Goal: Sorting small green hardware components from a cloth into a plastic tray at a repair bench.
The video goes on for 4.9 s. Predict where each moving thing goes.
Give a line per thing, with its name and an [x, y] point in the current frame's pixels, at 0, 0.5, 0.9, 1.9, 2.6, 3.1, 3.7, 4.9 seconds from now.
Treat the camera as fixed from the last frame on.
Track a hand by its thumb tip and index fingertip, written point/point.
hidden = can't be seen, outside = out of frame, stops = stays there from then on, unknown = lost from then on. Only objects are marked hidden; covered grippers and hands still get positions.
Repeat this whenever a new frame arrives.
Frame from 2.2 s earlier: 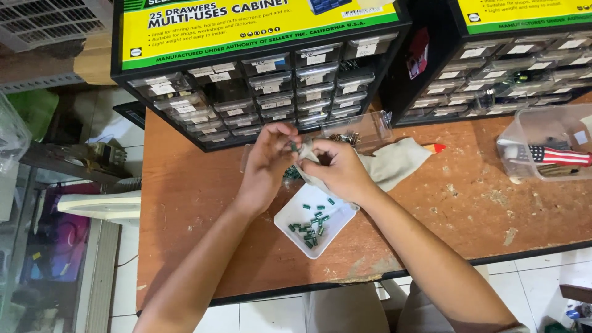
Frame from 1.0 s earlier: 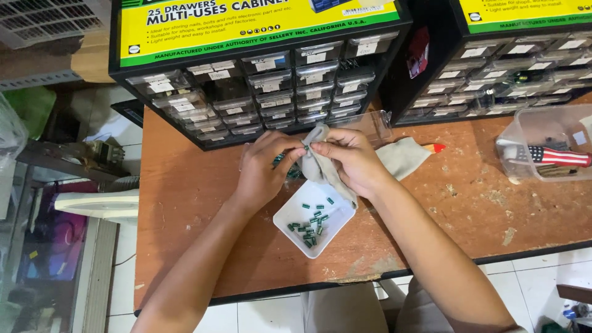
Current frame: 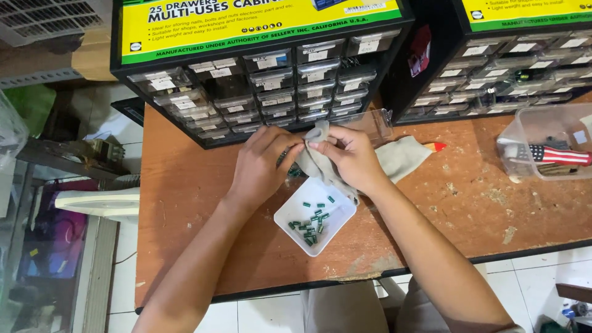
grey cloth: [324, 168] [320, 169] [325, 168] [342, 155] [340, 155] [338, 157] [339, 156] [310, 170]
small green capacitors: [282, 157] hidden hidden [295, 178] hidden hidden hidden hidden
small bunch of green capacitors: [320, 206] [320, 206] [320, 206] [320, 206] hidden hidden hidden [283, 140]
left hand: [300, 144]/[300, 143] [294, 147]/[308, 136] [306, 150]/[294, 142] [312, 173]/[310, 174] [321, 207]/[324, 205] [319, 197]/[325, 196] [315, 200]/[324, 200] [292, 138]/[285, 128]
right hand: [309, 141]/[306, 138] [305, 142]/[313, 153] [304, 147]/[316, 156] [343, 114]/[343, 113] [334, 120]/[336, 119] [335, 117]/[337, 116] [333, 122]/[335, 119] [297, 162]/[300, 137]

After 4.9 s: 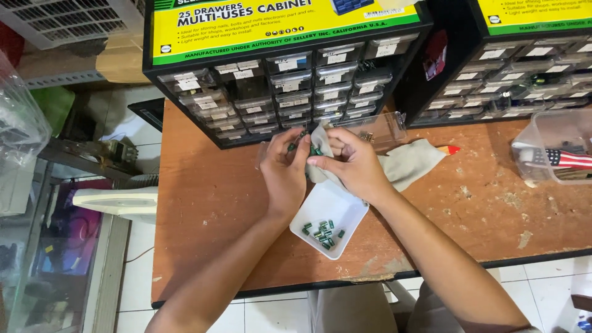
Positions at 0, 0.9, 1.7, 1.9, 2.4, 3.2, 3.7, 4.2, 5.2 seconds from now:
grey cloth: [324, 171] [333, 170] [338, 170] stops
small bunch of green capacitors: [298, 141] [289, 152] [325, 146] [327, 149] [321, 143] [291, 154] [286, 151] [284, 146] [304, 146]
left hand: [306, 139]/[300, 129] [289, 130]/[297, 143] [322, 151]/[321, 149] [326, 156]/[324, 153] [310, 144]/[311, 155] [292, 141]/[303, 146] [293, 132]/[291, 153] [278, 152]/[291, 144] [299, 149]/[317, 139]
right hand: [311, 162]/[314, 138] [329, 140]/[328, 141] [331, 134]/[332, 139] [326, 138]/[332, 143] [337, 144]/[330, 132] [335, 134]/[332, 131] stops

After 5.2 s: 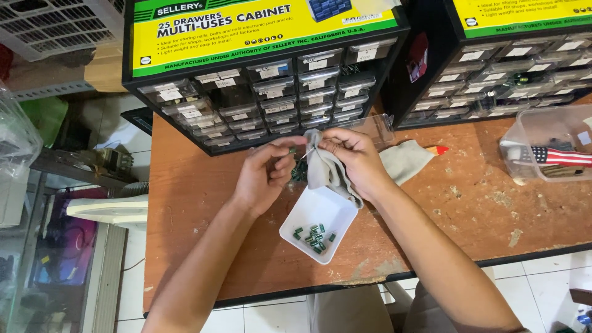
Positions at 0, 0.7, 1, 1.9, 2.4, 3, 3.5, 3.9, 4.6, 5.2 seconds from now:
small bunch of green capacitors: [290, 151] [286, 151] [288, 153] [298, 153] [303, 154] [292, 159] hidden hidden [282, 158] [277, 161]
left hand: [287, 154]/[305, 143] [279, 166]/[306, 138] [280, 165]/[308, 141] [292, 142]/[307, 140] [299, 145]/[307, 142] [290, 138]/[295, 154] [267, 131]/[275, 154] [263, 138]/[280, 149] [279, 148]/[287, 156] [305, 151]/[307, 148]
right hand: [318, 140]/[316, 135] [319, 141]/[316, 137] [319, 141]/[315, 137] [313, 145]/[310, 142] [310, 153]/[306, 148] [312, 152]/[308, 145] [315, 149]/[311, 144] [314, 149]/[311, 145] [313, 150]/[311, 145] [314, 144]/[312, 140]

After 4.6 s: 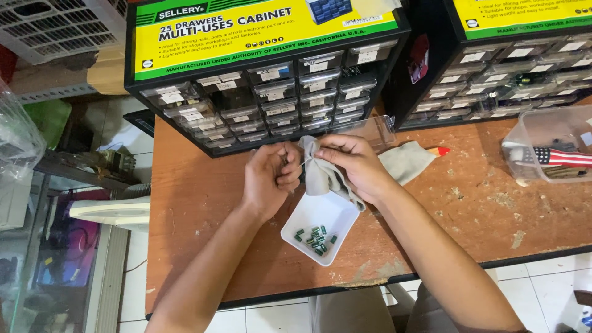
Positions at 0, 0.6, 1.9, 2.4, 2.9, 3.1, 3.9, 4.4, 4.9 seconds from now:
small bunch of green capacitors: [283, 159] [279, 163] [313, 146] [313, 149] [314, 152] [315, 155] [290, 162] hidden hidden
left hand: [280, 149]/[288, 157] [306, 152]/[309, 150] [305, 151]/[306, 147] [305, 151]/[307, 148] [309, 155]/[310, 155] [310, 158]/[309, 158] [302, 155]/[302, 154] stops
right hand: [314, 151]/[312, 146] [315, 146]/[313, 141] [321, 139]/[319, 136] [313, 148]/[315, 142] [320, 145]/[317, 145] [325, 151]/[317, 146] [305, 157]/[306, 145] [313, 160]/[311, 149] [315, 152]/[316, 141]

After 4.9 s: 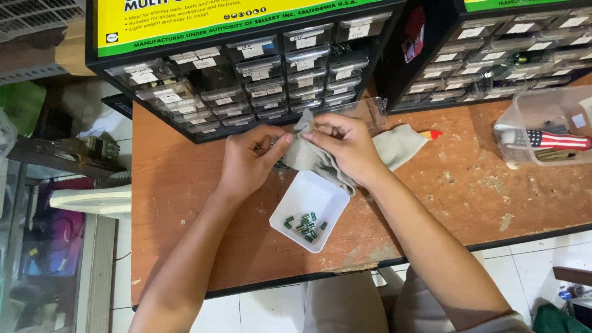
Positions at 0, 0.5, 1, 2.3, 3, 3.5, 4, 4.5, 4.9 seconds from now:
grey cloth: [317, 160] [316, 161] [310, 166] [310, 167] [316, 161] [330, 147] [324, 159] stops
left hand: [289, 138]/[289, 136] [284, 138]/[284, 134] [290, 140]/[288, 136] [292, 142]/[288, 139] [292, 143]/[290, 141] [276, 150]/[271, 140] [278, 131]/[297, 132] [288, 133]/[300, 128] [290, 137]/[292, 122]
right hand: [304, 135]/[305, 124] [300, 139]/[300, 126] [297, 147]/[300, 131] [293, 147]/[296, 142] [300, 134]/[303, 129] [334, 104]/[333, 101] [309, 128]/[310, 123] [307, 130]/[306, 126] [300, 139]/[301, 131]

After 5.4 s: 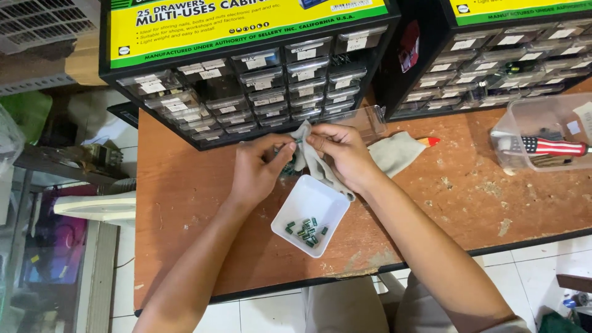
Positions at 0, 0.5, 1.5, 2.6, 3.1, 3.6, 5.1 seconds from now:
right hand: [303, 136]/[301, 130] [304, 138]/[303, 131] [303, 141]/[305, 134] [307, 136]/[312, 129] [297, 139]/[305, 138] [297, 140]/[306, 136] [294, 145]/[297, 137]

